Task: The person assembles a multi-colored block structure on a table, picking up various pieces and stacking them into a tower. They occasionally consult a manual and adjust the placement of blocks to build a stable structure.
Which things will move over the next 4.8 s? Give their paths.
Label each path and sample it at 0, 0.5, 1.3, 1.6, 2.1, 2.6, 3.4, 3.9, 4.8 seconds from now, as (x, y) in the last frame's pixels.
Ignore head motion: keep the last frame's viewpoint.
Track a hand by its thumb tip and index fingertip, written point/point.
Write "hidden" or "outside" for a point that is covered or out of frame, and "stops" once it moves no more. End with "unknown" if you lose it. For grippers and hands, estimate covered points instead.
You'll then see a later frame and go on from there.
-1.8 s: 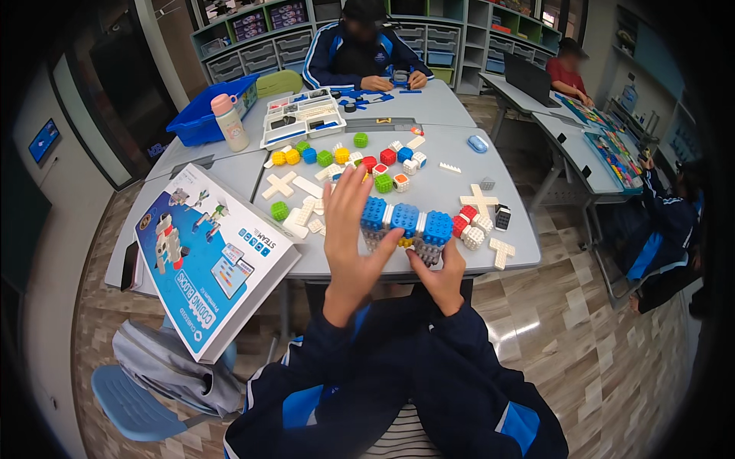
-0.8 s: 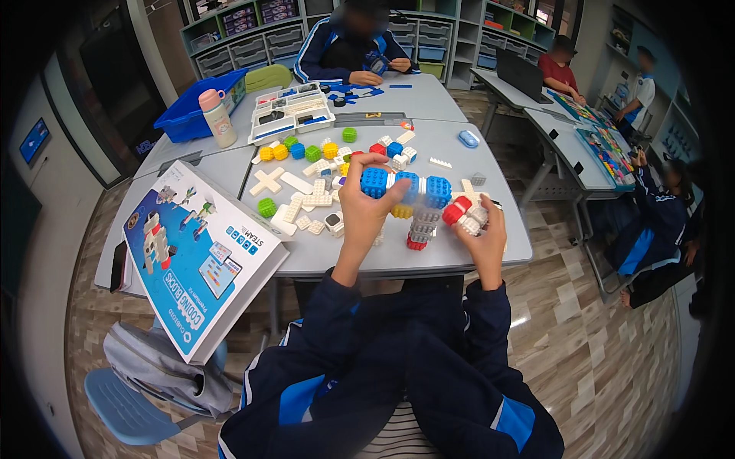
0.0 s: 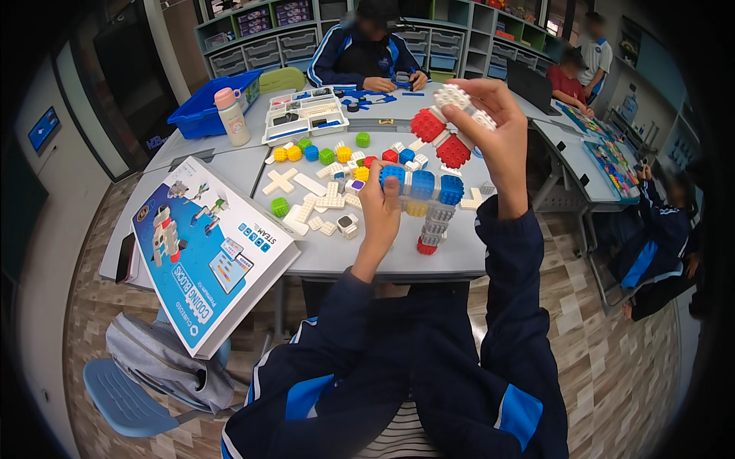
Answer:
red and white block assembly: (452, 124) (405, 154) (406, 150) (405, 151) (407, 150) (413, 150) (480, 205) (498, 213) (467, 231)
left hand: (397, 173)/(398, 173) (376, 168)/(385, 158) (375, 167)/(393, 173) (373, 167)/(396, 180) (376, 168)/(390, 166) (382, 175)/(390, 167) (407, 186)/(392, 179) (415, 193)/(392, 180) (315, 166)/(314, 161)
right hand: (448, 107)/(458, 85) (398, 146)/(396, 127) (399, 142)/(396, 126) (407, 126)/(395, 124) (418, 117)/(395, 120) (409, 166)/(408, 118) (466, 212)/(503, 197) (514, 211)/(494, 190) (477, 233)/(469, 206)

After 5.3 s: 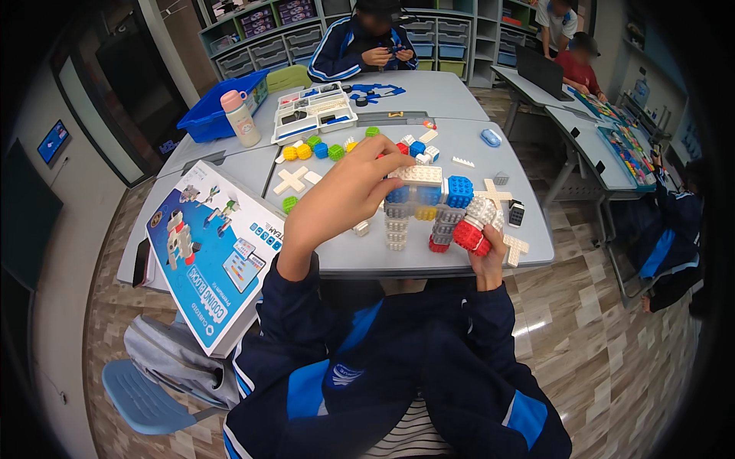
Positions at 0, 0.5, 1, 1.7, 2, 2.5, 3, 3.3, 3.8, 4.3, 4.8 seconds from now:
red and white block assembly: (475, 225) (481, 214) (473, 213) hidden hidden hidden hidden (473, 207) (476, 202) (443, 135) (418, 148)
left hand: (401, 182)/(414, 161) (401, 183)/(415, 163) (398, 190)/(413, 167) (403, 206)/(398, 168) (403, 203)/(399, 163) (402, 200)/(403, 164) (410, 200)/(401, 167) (412, 201)/(401, 169) (414, 206)/(401, 173) (416, 203)/(399, 171) (418, 201)/(392, 169)
right hand: (487, 227)/(480, 199) (490, 209)/(482, 194) (480, 189)/(488, 180) (429, 196)/(422, 183) (426, 194)/(419, 181) (424, 201)/(421, 175) (423, 203)/(421, 172) (444, 196)/(457, 160) (457, 211)/(473, 180) (448, 134)/(463, 95) (421, 156)/(422, 123)

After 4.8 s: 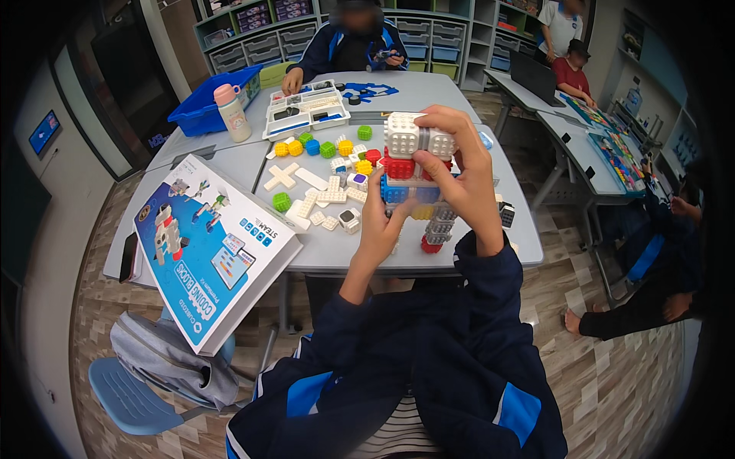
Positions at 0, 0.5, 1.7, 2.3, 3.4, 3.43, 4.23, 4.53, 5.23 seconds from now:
blue and gray block structure: (424, 203) (424, 201) (425, 201) (424, 202) (394, 200) (395, 200) (423, 206) stops
red and white block assembly: (416, 146) (420, 145) (414, 147) (416, 149) (377, 176) (378, 176) (411, 157) (408, 160) (416, 155)
right hand: (418, 155)/(420, 121) (421, 153)/(424, 120) (416, 154)/(417, 124) (417, 161)/(419, 129) (350, 122)/(404, 82) (350, 135)/(398, 114) (483, 176)/(488, 175) (510, 231)/(517, 229) (490, 243)/(510, 233)

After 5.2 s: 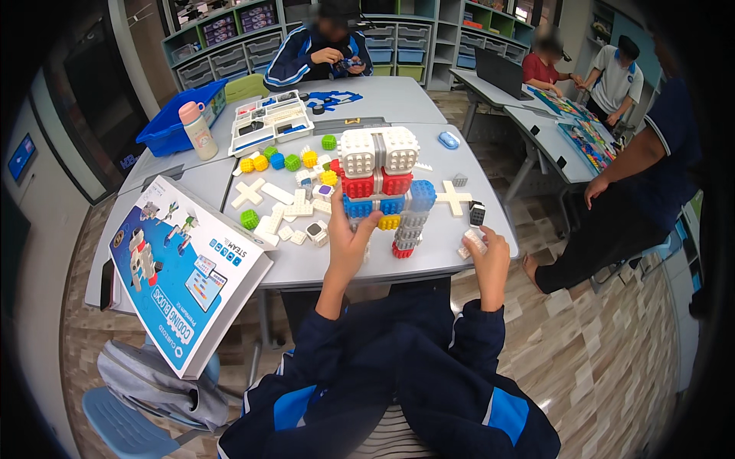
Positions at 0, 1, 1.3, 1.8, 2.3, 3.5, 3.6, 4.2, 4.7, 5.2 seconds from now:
blue and gray block structure: (390, 213) (391, 213) (390, 212) (385, 207) (382, 210) (383, 214) (384, 215) (380, 215) (381, 216) (367, 215)
red and white block assembly: (378, 162) (379, 160) (377, 159) (368, 152) (366, 161) (370, 162) (368, 163) (364, 163) (366, 165) (344, 167)
white T-shaped plate: (473, 241) (431, 181) (427, 180) (429, 189) (439, 179) (418, 181) (419, 182) (436, 185) (435, 184) hidden
green cube block: hidden hidden hidden hidden hidden hidden (421, 131) (423, 171) (415, 170) (407, 174)
left hand: (376, 210)/(352, 182) (377, 211)/(349, 178) (376, 209)/(348, 178) (372, 203)/(346, 178) (369, 211)/(344, 183) (369, 214)/(343, 185) (369, 214)/(343, 185) (367, 214)/(339, 184) (366, 216)/(337, 186) (349, 213)/(320, 189)
right hand: (463, 243)/(483, 231) (434, 165)/(427, 166) (428, 162)/(422, 171) (421, 165)/(425, 174) (438, 165)/(444, 162) (410, 131)/(398, 125) (433, 122)/(416, 116) (421, 184)/(418, 164) (415, 188)/(410, 164) (410, 190)/(406, 171)

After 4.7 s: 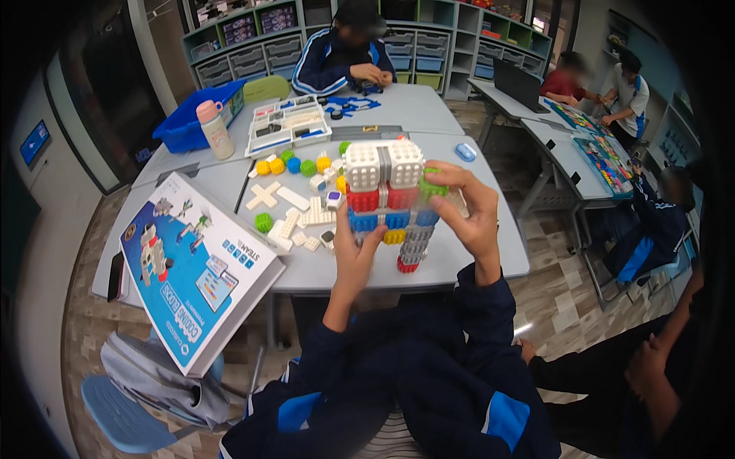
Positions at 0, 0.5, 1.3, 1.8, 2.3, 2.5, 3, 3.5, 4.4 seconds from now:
red and white block assembly: (384, 176) (361, 176) (376, 171) (389, 173) (384, 172) (383, 169) (377, 175) (401, 179) (380, 181)
green cube block: (433, 184) (425, 187) (428, 186) (437, 184) (433, 185) (433, 187) (428, 189) (445, 196) (432, 196)
left hand: (381, 227)/(353, 195) (364, 222)/(336, 197) (374, 220)/(345, 194) (386, 224)/(363, 194) (383, 223)/(360, 194) (382, 222)/(360, 193) (379, 226)/(356, 197) (390, 233)/(363, 200) (381, 232)/(357, 201)
right hand: (432, 202)/(428, 178) (427, 203)/(424, 185) (428, 203)/(422, 179) (438, 200)/(433, 180) (433, 201)/(432, 183) (432, 206)/(431, 185) (454, 190)/(457, 188) (392, 179)/(385, 160) (396, 172)/(390, 168)

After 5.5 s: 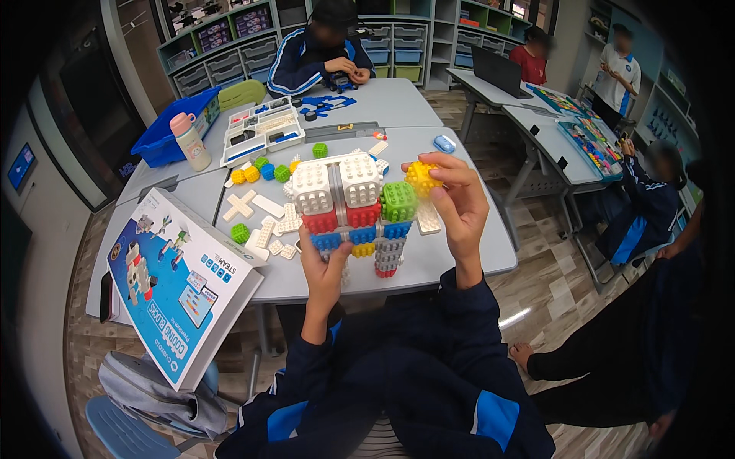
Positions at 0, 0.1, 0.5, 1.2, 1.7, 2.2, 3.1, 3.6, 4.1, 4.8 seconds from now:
blue and gray block structure: (363, 241) (363, 241) (363, 240) (362, 235) (365, 233) (367, 222) (383, 227) (413, 194) (390, 206) (356, 237)
red and white block assembly: (338, 193) (338, 192) (337, 190) (339, 181) (342, 176) (348, 161) (379, 167) (407, 129) (374, 139) (327, 186)
white rectangular plate: (345, 228) (345, 228) (343, 225) (344, 218) (347, 215) (349, 198) hidden hidden hidden hidden
white T-shaped plate: (426, 216) (426, 215) (426, 214) (425, 212) (418, 207) (416, 187) (424, 202) (453, 183) (430, 198) (405, 214)
green cube block: (397, 201) (398, 200) (397, 199) (397, 194) (385, 347) (365, 308) hidden hidden hidden hidden
yellow cube block: (421, 178) (422, 177) (422, 179) (424, 184) (423, 182) (415, 164) (407, 184) (435, 162) (412, 190) (417, 183)
left hand: (347, 241)/(319, 214) (347, 240)/(319, 213) (346, 237)/(321, 211) (346, 231)/(323, 206) (349, 226)/(326, 198) (353, 216)/(325, 189) (387, 229)/(346, 192) (403, 205)/(369, 180) (378, 302)/(349, 271) (352, 240)/(326, 213)
right hand: (431, 190)/(428, 172) (431, 193)/(429, 175) (428, 212)/(428, 175) (429, 199)/(417, 169) (435, 194)/(432, 152) (372, 313)/(371, 307) (416, 306)/(414, 297) (421, 206)/(434, 181) (399, 209)/(422, 172) (386, 256)/(393, 222)

